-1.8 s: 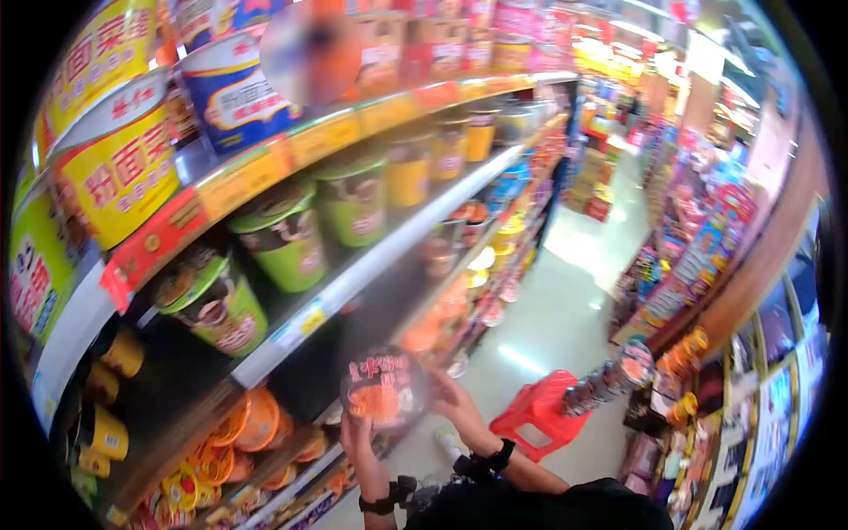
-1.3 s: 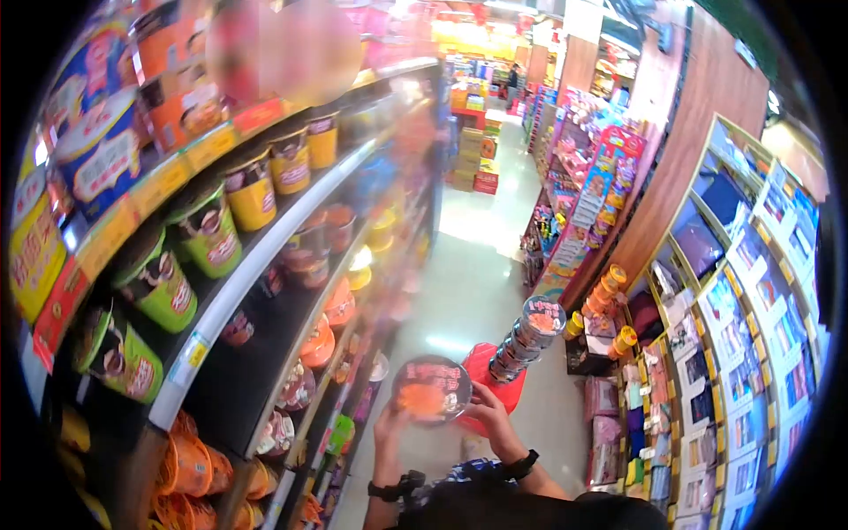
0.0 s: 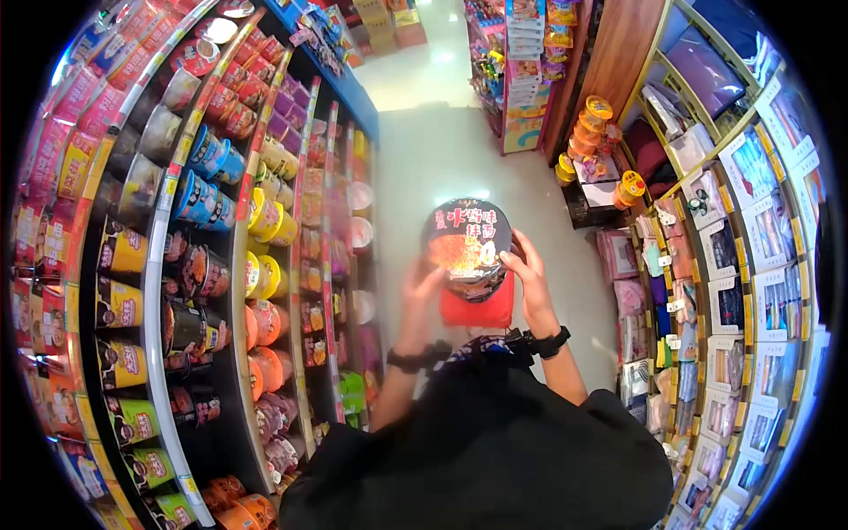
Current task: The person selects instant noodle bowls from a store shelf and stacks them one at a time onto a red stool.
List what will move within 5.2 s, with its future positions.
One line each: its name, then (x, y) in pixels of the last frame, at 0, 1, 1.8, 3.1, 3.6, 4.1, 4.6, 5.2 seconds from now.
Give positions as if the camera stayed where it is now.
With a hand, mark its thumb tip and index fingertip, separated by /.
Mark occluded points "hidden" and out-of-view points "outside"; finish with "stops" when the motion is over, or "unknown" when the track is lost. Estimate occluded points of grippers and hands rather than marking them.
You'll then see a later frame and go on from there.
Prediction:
black instant noodle bowl: (466, 240) (476, 248) (485, 242) stops
black instant noodle bowl: hidden hidden hidden hidden (213, 451) (229, 404) (362, 287) (455, 234)
left hand: (443, 267)/(439, 249) (439, 282)/(427, 266) (334, 341)/(336, 331) (215, 434)/(209, 430) (224, 471)/(225, 466) (232, 428)/(233, 419) (328, 320)/(331, 299) (416, 273)/(409, 250)
right hand: (507, 254)/(508, 229) (505, 261)/(507, 240) (444, 330)/(438, 330) (179, 416)/(180, 408) (224, 449)/(216, 426) (249, 408)/(248, 378) (413, 306)/(429, 262) (501, 254)/(512, 220)

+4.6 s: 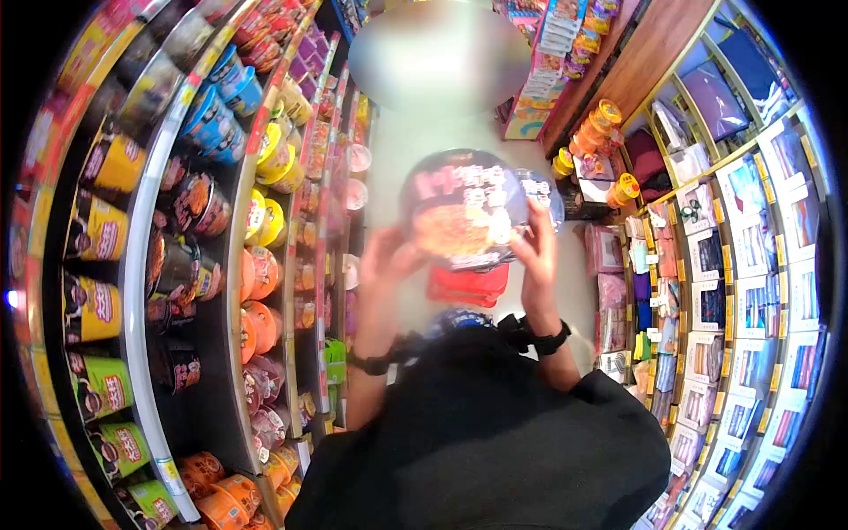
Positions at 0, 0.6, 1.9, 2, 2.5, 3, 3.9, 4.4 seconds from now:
black instant noodle bowl: (464, 209) (543, 178) (544, 188) (544, 188) (503, 177) (260, 304) (202, 454) hidden
left hand: (411, 246)/(406, 226) (498, 211)/(488, 189) (492, 225)/(476, 189) (489, 224)/(473, 188) (470, 222)/(445, 172) (266, 351)/(235, 326) (212, 473)/(206, 475) (215, 457)/(214, 457)
right hand: (514, 236)/(524, 198) (581, 204)/(581, 179) (594, 223)/(597, 193) (598, 226)/(601, 196) (553, 213)/(563, 178) (306, 300)/(298, 258) (191, 436)/(187, 426) (198, 411)/(199, 411)

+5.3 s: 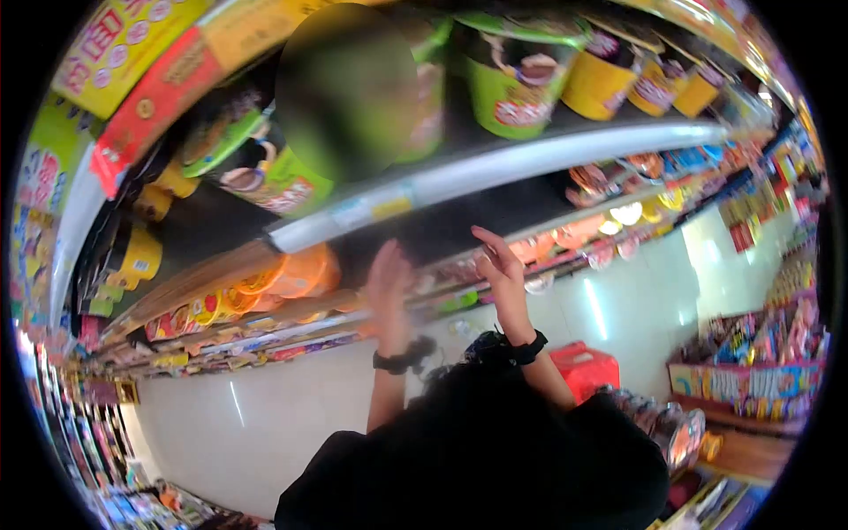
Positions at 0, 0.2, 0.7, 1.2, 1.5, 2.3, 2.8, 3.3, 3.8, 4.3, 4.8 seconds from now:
black instant noodle bowl: (681, 439) (681, 439) (681, 439) (681, 439) (681, 439) (683, 402) (606, 325) (463, 298) (400, 270) (390, 242) (388, 244)
left hand: (402, 265)/(391, 244) (450, 276)/(443, 253) (622, 334)/(625, 309) (685, 410)/(692, 391) (686, 434)/(692, 413) (673, 413)/(682, 387) (586, 357)/(581, 323) (433, 343)/(414, 312) (368, 319)/(350, 293) (356, 276)/(339, 255) (351, 270)/(335, 250)
right hand: (477, 257)/(477, 235) (540, 291)/(539, 270) (668, 387)/(678, 370) (701, 471)/(709, 462) (690, 481)/(697, 476) (690, 438)/(701, 426) (641, 363)/(648, 336) (507, 336)/(509, 301) (437, 301)/(435, 265) (420, 255)/(420, 221) (420, 247)/(416, 222)

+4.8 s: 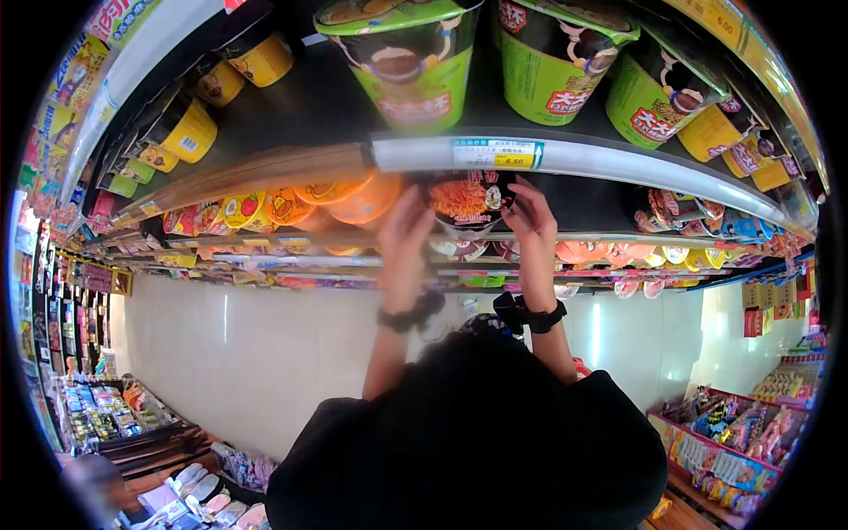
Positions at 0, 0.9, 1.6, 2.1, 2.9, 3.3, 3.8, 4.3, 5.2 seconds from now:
black instant noodle bowl: (639, 467) (639, 467) (639, 467) (639, 467) (639, 467) (638, 471) (652, 447) (636, 351) (597, 231)
left hand: (430, 213)/(416, 188) (420, 218)/(408, 193) (424, 251)/(416, 226) (513, 301)/(517, 286) (648, 457)/(652, 446) (642, 462)/(648, 449) (652, 441)/(655, 426) (619, 359)/(620, 333) (568, 250)/(562, 221)
right hand: (507, 213)/(511, 187) (499, 215)/(500, 191) (535, 267)/(544, 242) (608, 350)/(615, 332) (639, 500)/(645, 499) (630, 492)/(636, 486) (649, 471)/(658, 460) (652, 380)/(664, 358) (626, 262)/(642, 230)

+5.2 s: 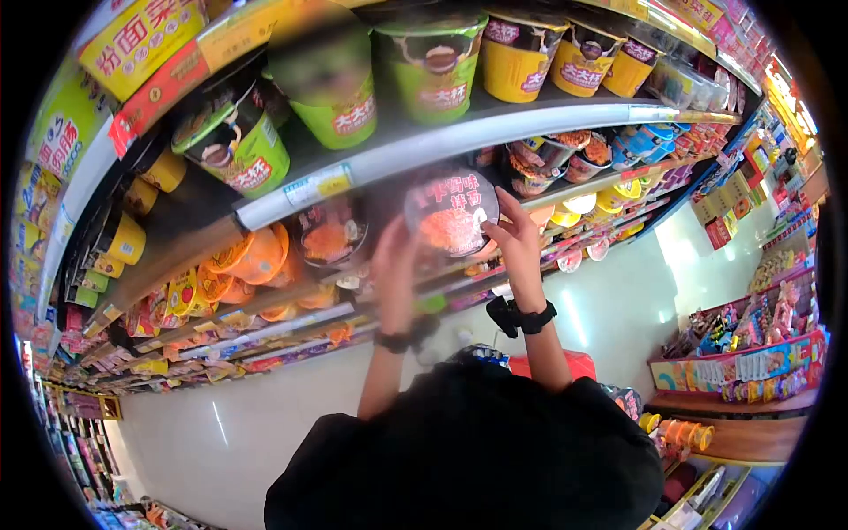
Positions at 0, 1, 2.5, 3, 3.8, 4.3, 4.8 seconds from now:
black instant noodle bowl: (452, 212) (474, 184) stops
black instant noodle bowl: (625, 403) (625, 403) (625, 403) (625, 403) (624, 399) (551, 323) (434, 261)
left hand: (419, 237)/(410, 216) (453, 184)/(439, 177) (518, 314)/(522, 305) (603, 369)/(604, 364) (618, 393)/(620, 382) (526, 333)/(518, 314) (398, 292)/(390, 277)
right hand: (489, 226)/(497, 191) (507, 185)/(508, 164) (596, 387)/(602, 379) (634, 433)/(640, 430) (635, 418)/(637, 409) (585, 341)/(584, 320) (480, 278)/(479, 255)

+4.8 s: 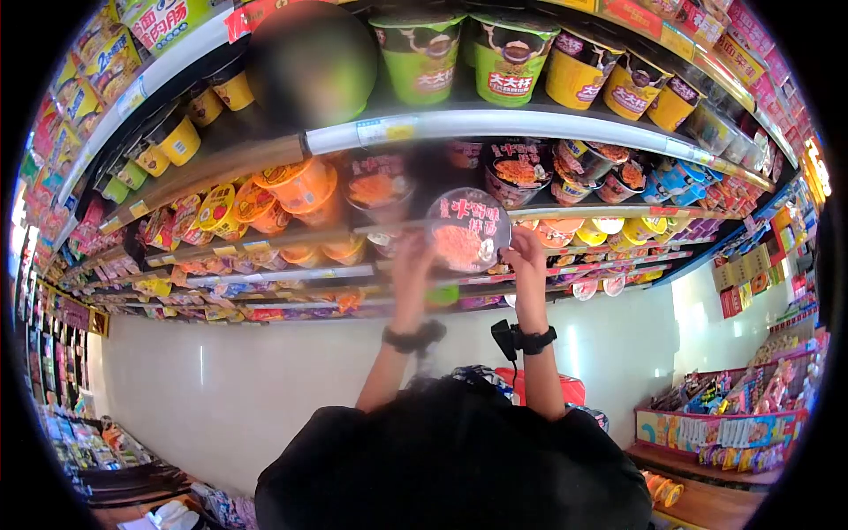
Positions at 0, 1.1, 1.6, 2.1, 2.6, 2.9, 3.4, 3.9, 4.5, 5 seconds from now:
black instant noodle bowl: (468, 231) (447, 180) stops
black instant noodle bowl: (595, 421) (595, 421) (595, 421) (595, 421) (595, 421) (595, 421) (595, 421) (595, 421) (602, 417) (594, 318)
left hand: (431, 246)/(425, 234) (433, 200)/(424, 192) (433, 195)/(423, 190) (396, 232)/(397, 227) (397, 225)/(395, 224) (397, 235)/(398, 233) (557, 317)/(559, 312) (592, 404)/(592, 398) (600, 408)/(600, 399) (572, 324)/(566, 307)
right hand: (507, 251)/(511, 230) (483, 187)/(494, 176) (471, 193)/(485, 170) (472, 203)/(488, 173) (500, 249)/(517, 226) (549, 293)/(563, 275) (631, 395)/(638, 389) (605, 446)/(611, 448) (602, 435)/(609, 429) (617, 338)/(621, 319)

